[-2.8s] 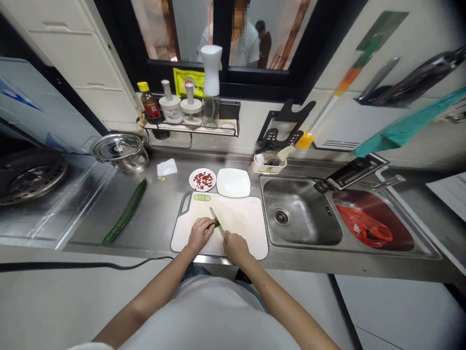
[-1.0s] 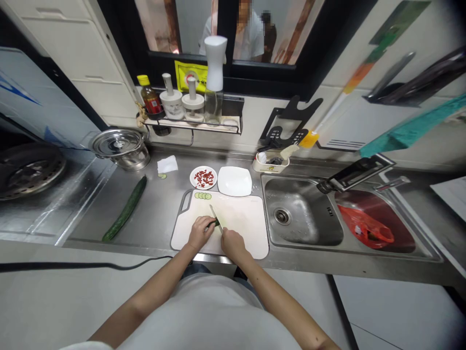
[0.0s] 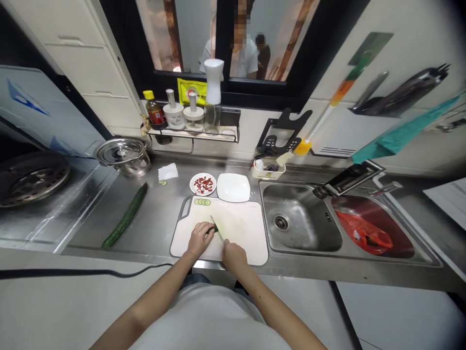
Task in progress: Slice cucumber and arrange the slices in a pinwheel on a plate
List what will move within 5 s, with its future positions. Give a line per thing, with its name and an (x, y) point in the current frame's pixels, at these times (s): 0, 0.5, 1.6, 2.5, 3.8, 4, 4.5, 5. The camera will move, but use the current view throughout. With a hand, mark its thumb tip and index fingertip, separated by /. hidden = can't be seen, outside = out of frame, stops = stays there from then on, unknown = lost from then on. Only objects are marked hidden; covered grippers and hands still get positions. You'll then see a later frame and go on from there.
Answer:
kitchen knife with black handle: (223, 238) (218, 229) (221, 231) (232, 242) (244, 238) stops
thin round cucumber slice: hidden hidden hidden hidden (230, 222) (229, 220) (212, 205) (210, 203)
left hand: (213, 229)/(215, 227) (213, 230)/(215, 227) (213, 230)/(216, 227) (212, 229)/(214, 225) (226, 220)/(226, 219) (224, 218)/(225, 218) (212, 205)/(210, 206) (206, 204)/(207, 202)
right hand: (228, 247)/(226, 247) (222, 234)/(220, 233) (225, 239)/(222, 237) (238, 251)/(237, 251) (246, 243)/(243, 228) (247, 244)/(244, 229) (253, 247)/(250, 233) (252, 248)/(250, 234)

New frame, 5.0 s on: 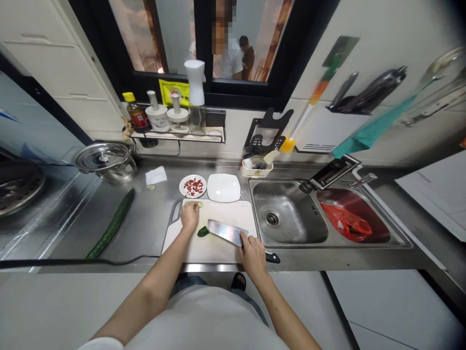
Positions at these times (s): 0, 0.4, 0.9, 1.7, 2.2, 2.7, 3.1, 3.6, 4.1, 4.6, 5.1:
kitchen knife with black handle: (234, 236) (234, 235) (233, 235) (226, 231) (218, 235) (214, 234) (213, 235) (219, 244) (215, 239) (212, 236) (211, 233)
left hand: (197, 205)/(198, 204) (197, 206)/(198, 203) (193, 218)/(194, 217) (199, 229)/(201, 227) (203, 231)/(205, 229) stops
right hand: (243, 246)/(241, 232) (242, 246)/(241, 233) (239, 244)/(237, 233) (230, 236)/(227, 238) (223, 240)/(223, 244) (219, 241)/(220, 245) (219, 242)/(219, 245) (225, 253)/(223, 252) (222, 248)/(220, 249) (218, 243)/(216, 244) (217, 241)/(214, 240)

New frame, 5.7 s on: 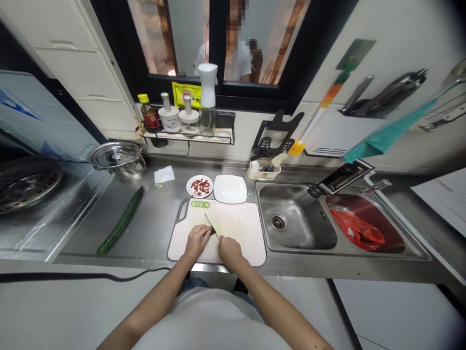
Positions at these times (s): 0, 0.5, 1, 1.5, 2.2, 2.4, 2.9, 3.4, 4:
kitchen knife with black handle: (218, 235) (215, 232) (221, 240) (218, 234) (221, 239) (221, 240) (215, 231) (222, 241) (235, 242)
left hand: (209, 231)/(212, 229) (209, 231)/(212, 229) (210, 232)/(213, 229) (210, 232)/(213, 229) (209, 232)/(212, 229) (209, 232)/(212, 229) (209, 232)/(212, 229) (209, 233)/(212, 229) (207, 226)/(205, 216)
right hand: (224, 242)/(221, 244) (221, 239)/(219, 239) (228, 250)/(225, 249) (224, 243)/(221, 242) (227, 249)/(223, 247) (228, 250)/(225, 249) (221, 239)/(218, 238) (229, 252)/(225, 249) (243, 248)/(238, 245)

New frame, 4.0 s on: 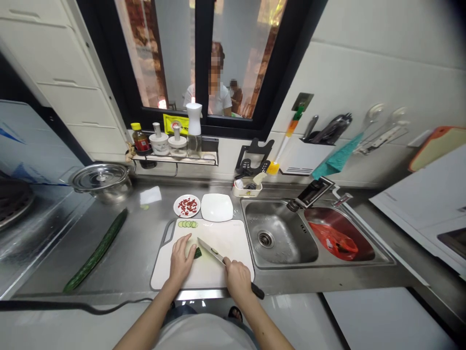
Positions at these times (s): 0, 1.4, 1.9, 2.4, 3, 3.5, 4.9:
kitchen knife with black handle: (222, 261) (231, 263) (232, 262) (231, 261) (232, 261) (226, 259) (207, 255)
thin round cucumber slice: hidden (203, 232) (196, 225) stops
left hand: (193, 245)/(191, 235) (201, 231)/(200, 231) (193, 227)/(193, 222) (196, 226)/(193, 224) (193, 225)/(193, 223) (188, 240)/(189, 237) (196, 252)/(199, 249)
right hand: (230, 266)/(225, 263) (239, 270)/(234, 257) (241, 269)/(235, 257) (239, 269)/(234, 257) (238, 268)/(235, 257) (233, 266)/(230, 257) (212, 262)/(211, 264)

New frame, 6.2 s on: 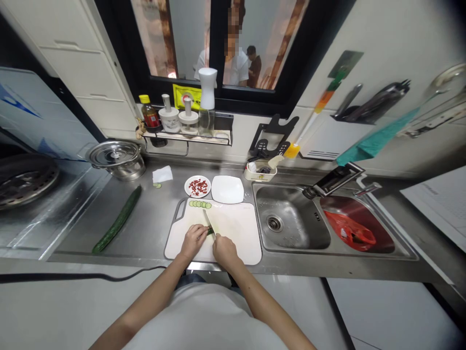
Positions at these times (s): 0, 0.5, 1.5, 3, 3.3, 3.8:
right hand: (219, 242)/(217, 240) (219, 242)/(216, 240) (216, 238)/(214, 236) (217, 239)/(215, 238) (213, 233)/(212, 233) (219, 243)/(216, 241)

